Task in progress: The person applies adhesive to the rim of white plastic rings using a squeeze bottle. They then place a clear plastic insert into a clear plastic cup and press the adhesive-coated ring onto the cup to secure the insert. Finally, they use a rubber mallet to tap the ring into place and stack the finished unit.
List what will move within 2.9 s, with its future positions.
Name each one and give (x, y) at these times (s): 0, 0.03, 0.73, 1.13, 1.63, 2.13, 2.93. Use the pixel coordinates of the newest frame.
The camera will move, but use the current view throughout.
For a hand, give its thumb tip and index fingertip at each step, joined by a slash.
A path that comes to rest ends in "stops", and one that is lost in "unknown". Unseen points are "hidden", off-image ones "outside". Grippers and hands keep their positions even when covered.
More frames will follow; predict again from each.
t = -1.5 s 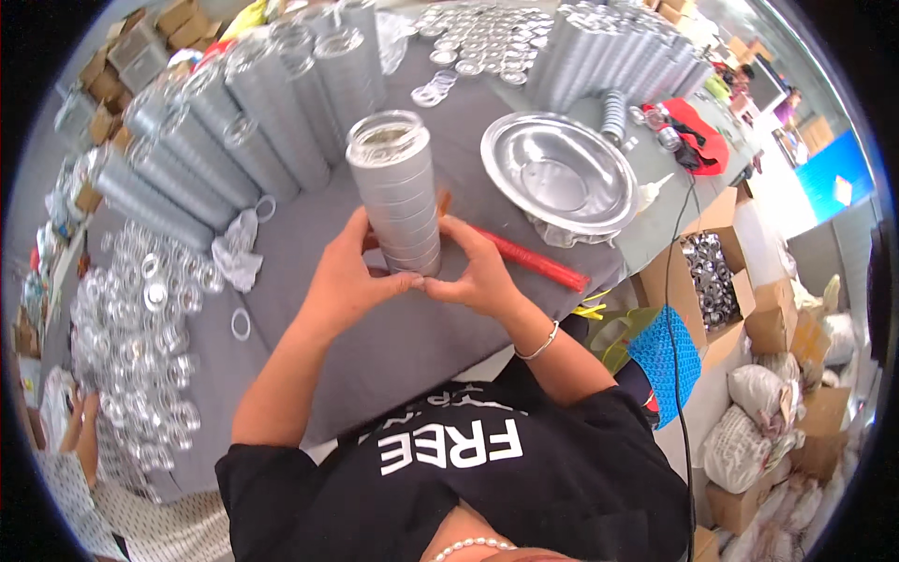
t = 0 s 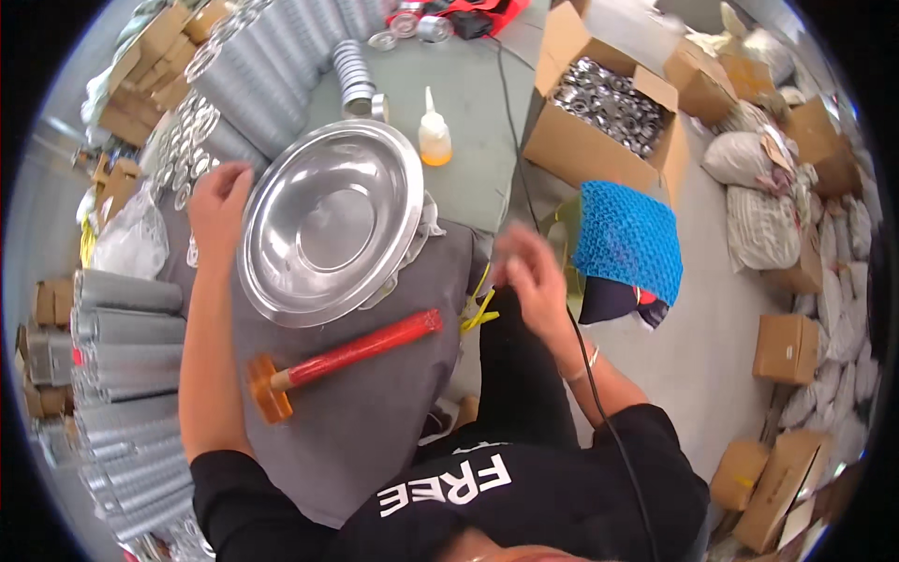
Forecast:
short stack of silver cups: (354, 76) (354, 76) (349, 80) (345, 94) (336, 40) (343, 58) outside
silver cup with clear rim: (403, 22) (403, 22) (403, 22) (403, 22) (403, 22) (408, 29) outside
left hand: (242, 179)/(233, 169) (256, 173)/(249, 163) (373, 110)/(336, 134) (376, 139)/(347, 151) (382, 112)/(361, 103) (377, 106)/(350, 106) (414, 59)/(380, 61)
right hand: (515, 265)/(515, 239) (517, 232)/(518, 203) (356, 58)/(370, 50) (337, 80)/(344, 82) (339, 48)/(331, 21) (410, 35)/(412, 17) outside

